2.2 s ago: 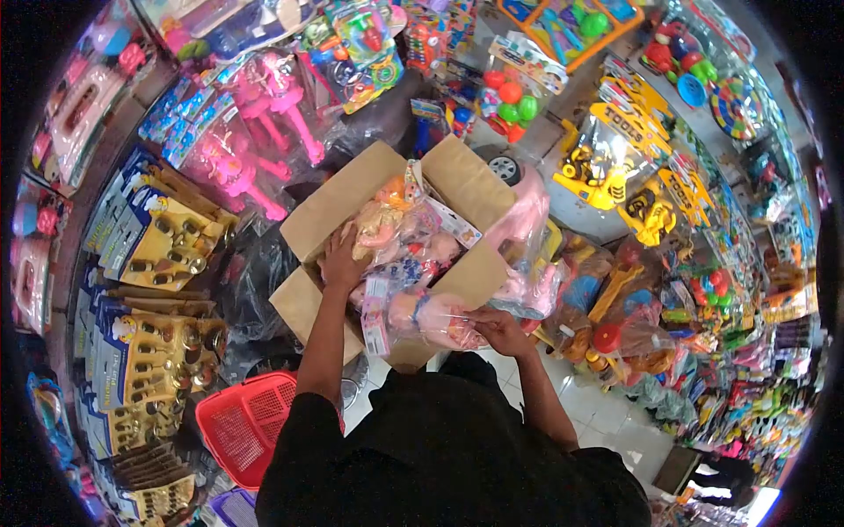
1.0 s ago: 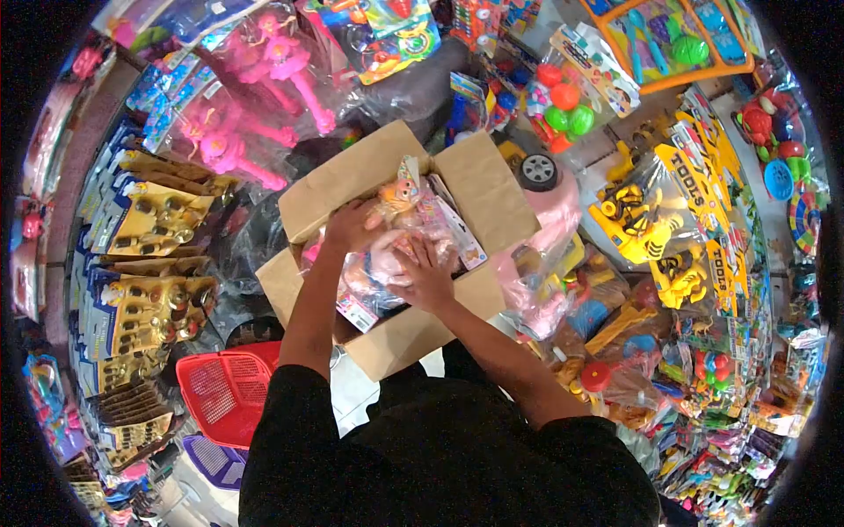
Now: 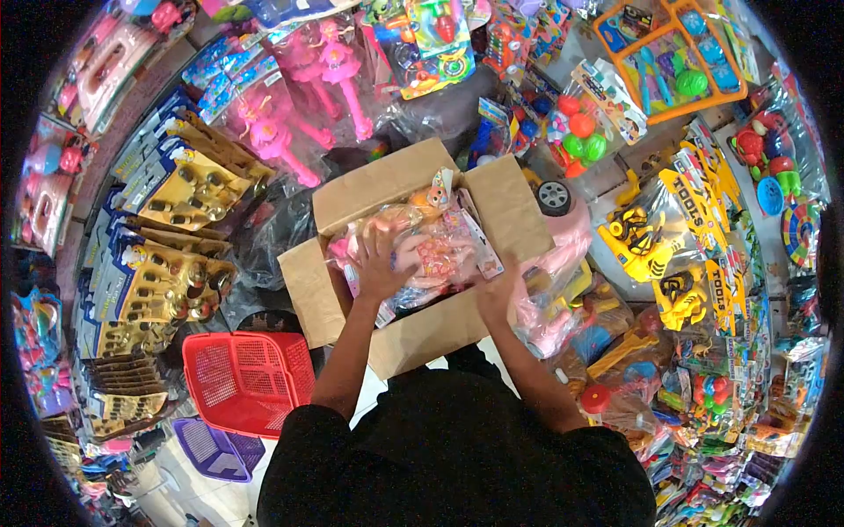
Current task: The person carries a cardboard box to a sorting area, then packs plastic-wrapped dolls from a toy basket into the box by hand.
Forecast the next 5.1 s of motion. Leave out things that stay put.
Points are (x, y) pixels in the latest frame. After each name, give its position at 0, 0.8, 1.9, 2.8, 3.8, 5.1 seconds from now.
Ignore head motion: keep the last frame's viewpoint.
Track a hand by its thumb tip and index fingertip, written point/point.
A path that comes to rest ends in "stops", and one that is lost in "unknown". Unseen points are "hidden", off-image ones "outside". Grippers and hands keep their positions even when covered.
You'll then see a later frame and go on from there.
cardboard box: (414, 257) (412, 251) (393, 265) (385, 241) (405, 234) (408, 235)
plastic-wrapped pink doll: (419, 263) (402, 246) stops
left hand: (417, 268)/(392, 228) (465, 249)/(449, 202) (379, 359)/(351, 345) (366, 312)/(347, 290) (340, 281)/(334, 263) (341, 226)/(335, 215)
right hand: (479, 273)/(505, 252) (501, 266)/(510, 249) (489, 273)/(485, 259) (459, 272)/(480, 235) (416, 275)/(440, 237) (392, 285)/(429, 238)

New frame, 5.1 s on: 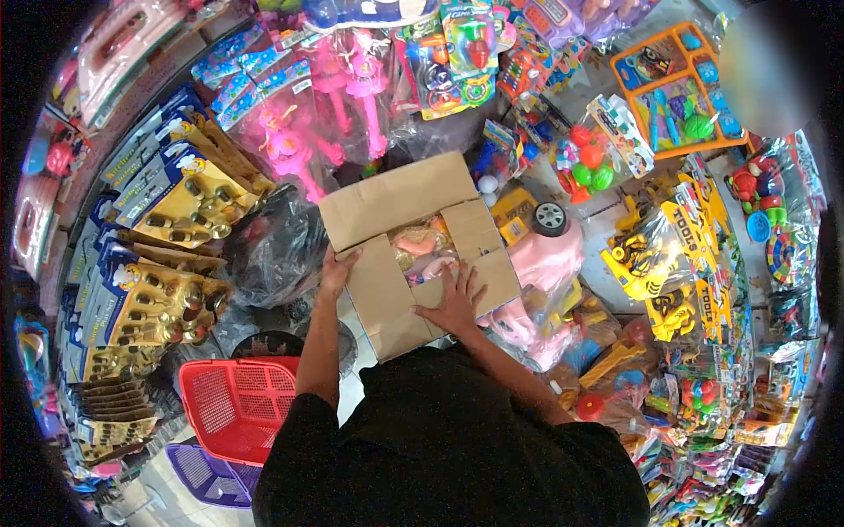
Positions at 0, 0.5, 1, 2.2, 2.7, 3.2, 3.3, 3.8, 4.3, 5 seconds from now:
cardboard box: (418, 257) (431, 279) (425, 278) (484, 333) (519, 379) (541, 430) (541, 436) (548, 475) (559, 512) outside
left hand: (359, 250)/(350, 238) (349, 279)/(354, 259) (359, 285)/(336, 272) (434, 305)/(427, 287) (483, 350)/(474, 330) (522, 409)/(513, 390) (529, 412)/(520, 394) (549, 443)/(542, 433) (576, 491)/(573, 478) (600, 522)/(599, 513)
right hand: (415, 311)/(451, 264) (432, 310)/(474, 268) (487, 227)/(495, 224) (548, 350)/(535, 350) (565, 402)/(552, 399) (567, 452)/(556, 446) (565, 457)/(554, 451) (563, 504)/(550, 495) outside/(552, 525) outside

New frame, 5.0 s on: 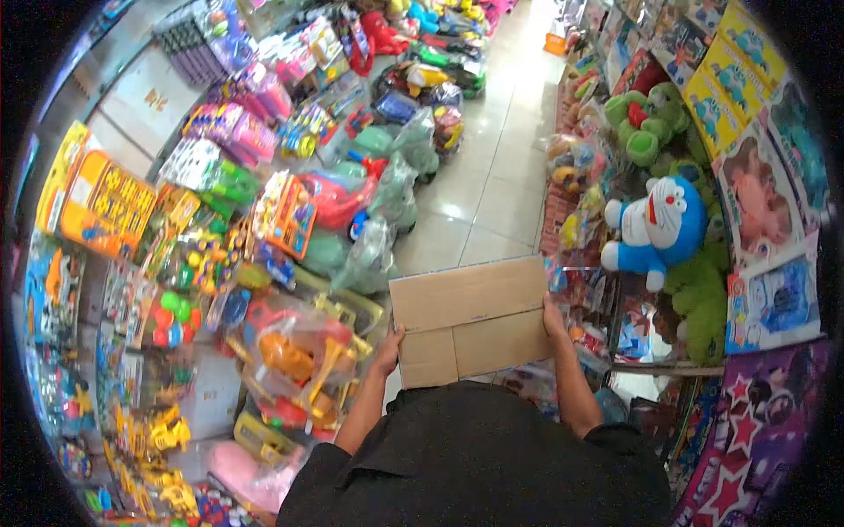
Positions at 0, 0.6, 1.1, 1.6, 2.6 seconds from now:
cardboard box: (470, 320) (498, 230) (508, 158) (518, 123) (523, 68)
left hand: (402, 324)/(400, 312) (437, 205)/(437, 203) (460, 127)/(459, 131) (472, 97)/(470, 101) (488, 50)/(489, 57)
right hand: (546, 293)/(536, 295) (569, 233)/(559, 247) (569, 171)/(561, 184) (570, 133)/(564, 145) (565, 81)/(561, 88)

